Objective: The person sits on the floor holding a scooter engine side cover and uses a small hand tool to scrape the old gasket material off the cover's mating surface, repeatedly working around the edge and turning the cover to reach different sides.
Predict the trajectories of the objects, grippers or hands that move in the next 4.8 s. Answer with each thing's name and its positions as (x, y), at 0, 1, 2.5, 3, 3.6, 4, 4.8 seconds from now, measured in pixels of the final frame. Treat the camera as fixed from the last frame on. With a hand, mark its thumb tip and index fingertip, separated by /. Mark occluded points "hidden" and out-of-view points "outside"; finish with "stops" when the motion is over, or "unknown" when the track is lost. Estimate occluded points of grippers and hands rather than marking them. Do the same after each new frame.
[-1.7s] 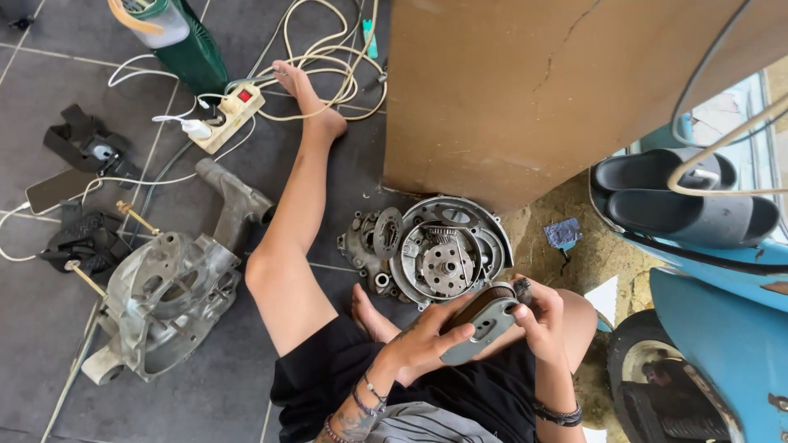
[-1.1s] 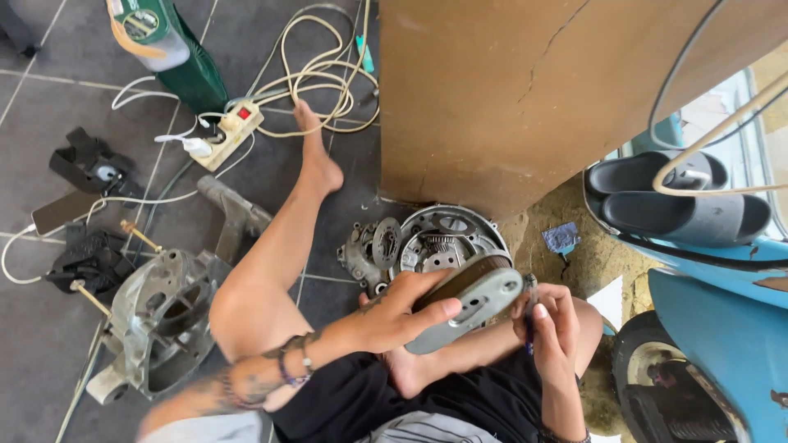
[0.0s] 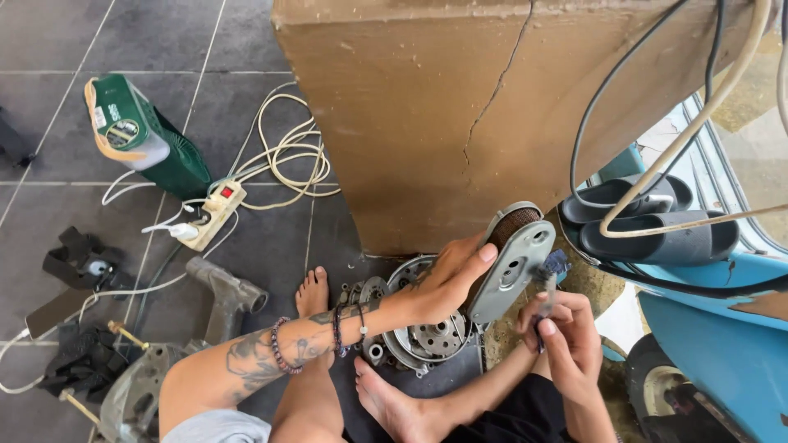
oval grey metal cover with brown filter mesh: (507, 262) (446, 307) (451, 307) (446, 299) (448, 302) (449, 305) (443, 303)
small brush with purple handle: (547, 303) (479, 330) (457, 380) (444, 377) (438, 376) (442, 374) (449, 366)
left hand: (491, 250)/(513, 256) (427, 300)/(450, 280) (427, 314)/(463, 262) (426, 311)/(454, 265) (426, 317)/(444, 267) (428, 318)/(451, 274) (425, 314)/(447, 274)
right hand: (544, 322)/(541, 299) (488, 348)/(479, 338) (463, 393)/(443, 401) (450, 383)/(431, 398) (447, 384)/(428, 401) (442, 384)/(425, 399) (457, 370)/(433, 385)

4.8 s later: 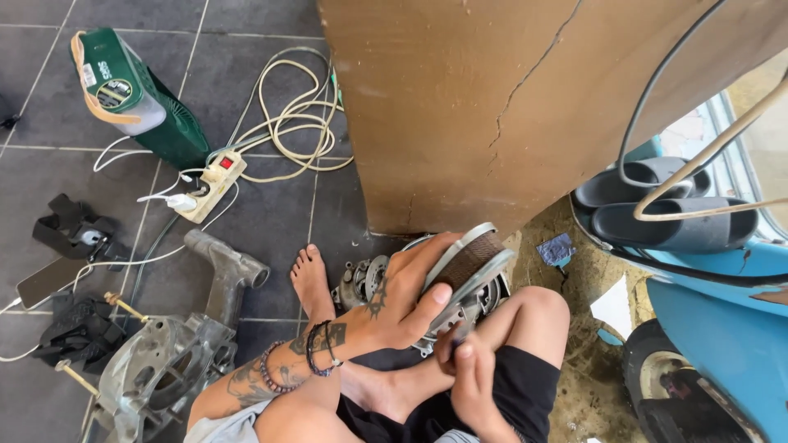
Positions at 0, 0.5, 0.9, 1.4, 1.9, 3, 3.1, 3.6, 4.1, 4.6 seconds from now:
oval grey metal cover with brown filter mesh: (467, 273) (460, 270) (461, 279) (459, 287) (462, 297) (450, 282) (444, 274) (443, 269) (439, 271) (457, 287)
small brush with purple handle: (458, 338) (448, 345) (447, 342) (445, 344) (447, 350) (457, 355) (467, 344) (463, 344) (456, 356) (470, 340)
left hand: (449, 286)/(470, 242) (442, 284)/(464, 235) (439, 296)/(463, 246) (439, 302)/(470, 248) (446, 313)/(479, 259) (445, 294)/(433, 195) (437, 273)/(426, 189) (436, 262)/(438, 196) (430, 268)/(434, 196) (454, 288)/(469, 222)
right hand: (467, 343)/(440, 356) (454, 354)/(430, 366) (455, 352)/(429, 366) (447, 356)/(427, 370) (453, 360)/(428, 373) (456, 362)/(431, 376) (474, 356)/(449, 334) (472, 371)/(472, 340) (467, 375)/(467, 344) (469, 371)/(482, 338)

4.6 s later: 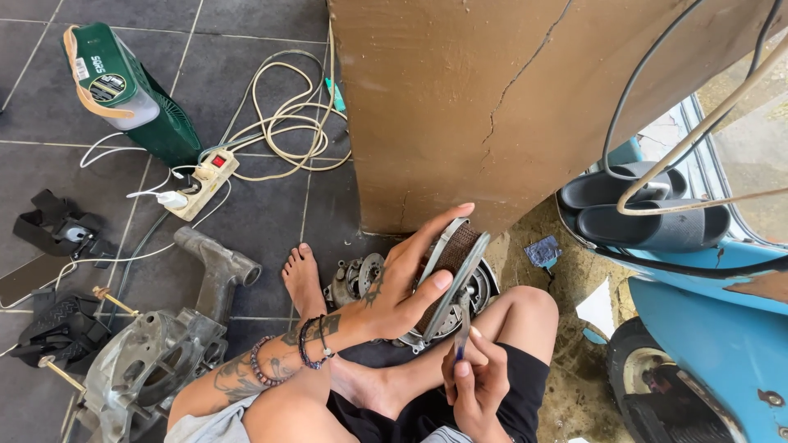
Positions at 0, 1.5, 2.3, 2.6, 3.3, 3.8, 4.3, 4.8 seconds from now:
left hand: (448, 275)/(462, 211) (447, 274)/(458, 207) (446, 278)/(459, 214) (443, 275)/(452, 209) (451, 294)/(473, 225) (452, 293)/(471, 223) (443, 281)/(460, 211) (447, 287)/(469, 217)

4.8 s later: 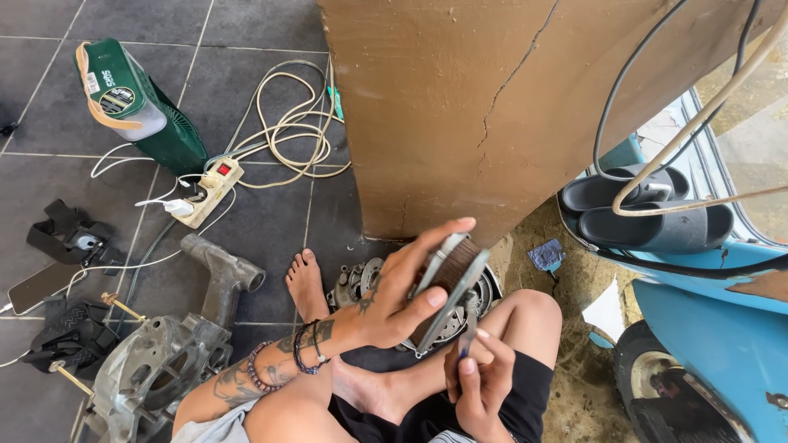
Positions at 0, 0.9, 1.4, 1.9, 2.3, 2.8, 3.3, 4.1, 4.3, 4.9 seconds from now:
oval grey metal cover with brown filter mesh: (448, 287) (448, 288) (456, 313) (429, 362) (405, 387) (468, 424) (468, 427) (411, 395) (395, 385) (422, 354)
small brush with purple handle: (468, 337) (452, 353) (465, 352) (483, 354) (461, 380) (495, 401) (490, 408) (466, 397) (466, 388) (455, 368)
left hand: (441, 292)/(462, 223) (444, 289)/(460, 219) (457, 312)/(476, 250) (430, 334)/(453, 289) (419, 360)/(428, 301) (488, 436)/(519, 360) (474, 440)/(482, 362) (429, 395)/(431, 335) (417, 382)/(414, 327) (431, 342)/(447, 322)
right hand: (466, 361)/(480, 331) (452, 377)/(464, 344) (470, 374)/(476, 339) (485, 364)/(474, 344) (468, 387)/(468, 368) (499, 410)/(498, 383) (492, 421)/(489, 410) (466, 397)/(473, 387) (475, 385)/(474, 373) (459, 370)/(459, 359)

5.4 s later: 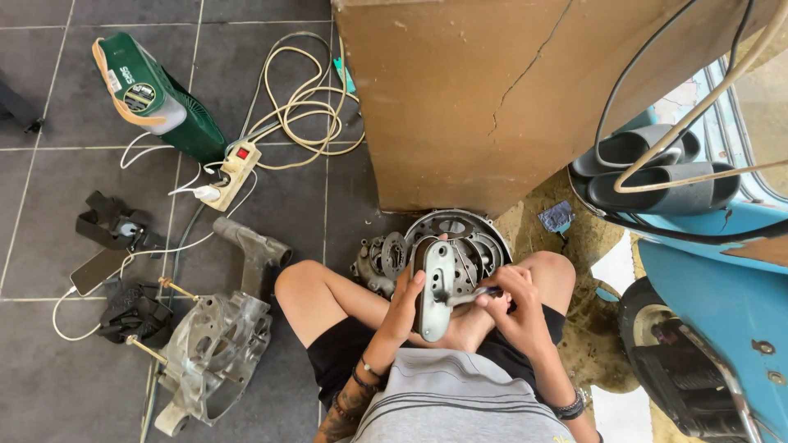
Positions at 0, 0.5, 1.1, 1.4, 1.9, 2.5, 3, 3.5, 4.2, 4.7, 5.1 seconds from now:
small brush with purple handle: (474, 295) (473, 306) (473, 299) (479, 298) (475, 309) (494, 279) (477, 283) (477, 271) (473, 287) (467, 288) (475, 275)
left hand: (429, 264)/(439, 234) (445, 275)/(468, 255) (437, 284)/(439, 243) (435, 281)/(443, 244) (447, 278)/(451, 240) (454, 277)/(453, 239) (435, 272)/(442, 240) (419, 274)/(442, 246) stops
right hand: (474, 300)/(479, 293) (470, 310)/(474, 299) (477, 308)/(479, 295) (481, 307)/(483, 293) (475, 317)/(486, 304) (496, 283)/(492, 262) (482, 291)/(472, 272) (487, 280)/(476, 260) (477, 293)/(465, 276) (475, 292)/(460, 278) (485, 284)/(471, 264)

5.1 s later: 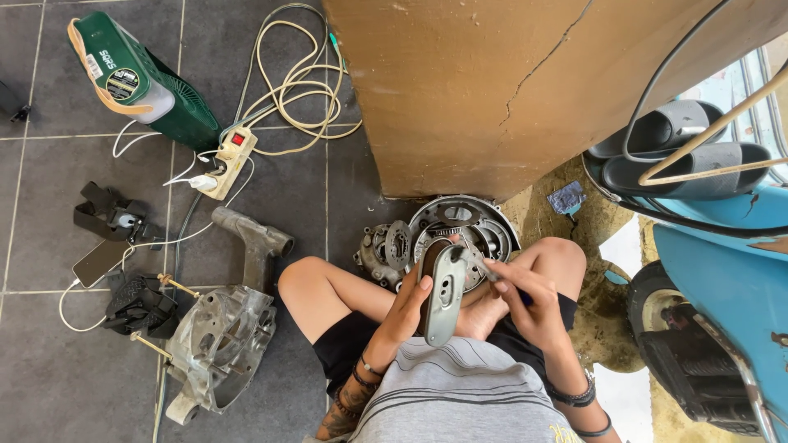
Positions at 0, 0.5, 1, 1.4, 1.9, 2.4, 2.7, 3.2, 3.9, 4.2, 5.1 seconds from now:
oval grey metal cover with brown filter mesh: (443, 293) (444, 292) (446, 291) (449, 294) (451, 296) stops
small brush with purple handle: (489, 272) (485, 289) (485, 283) (490, 281) (494, 272) (488, 279) (492, 278) (484, 287) (494, 283) (501, 279) (495, 286)
left hand: (434, 275)/(454, 239) (431, 272)/(451, 239) (434, 270)/(452, 233) (434, 275)/(461, 244) (444, 280)/(455, 239) (450, 277)/(451, 233) (452, 277)/(452, 233) (454, 276)/(458, 234) (459, 285)/(466, 243) stops
right hand: (499, 281)/(485, 260) (491, 296)/(478, 279) (490, 294)/(478, 273) (498, 284)/(487, 263) (498, 271)/(495, 275) (483, 285)/(487, 281) (491, 281)/(495, 276) (477, 296)/(485, 287) (487, 293)/(494, 280) (498, 286)/(506, 275) (481, 297)/(495, 284)

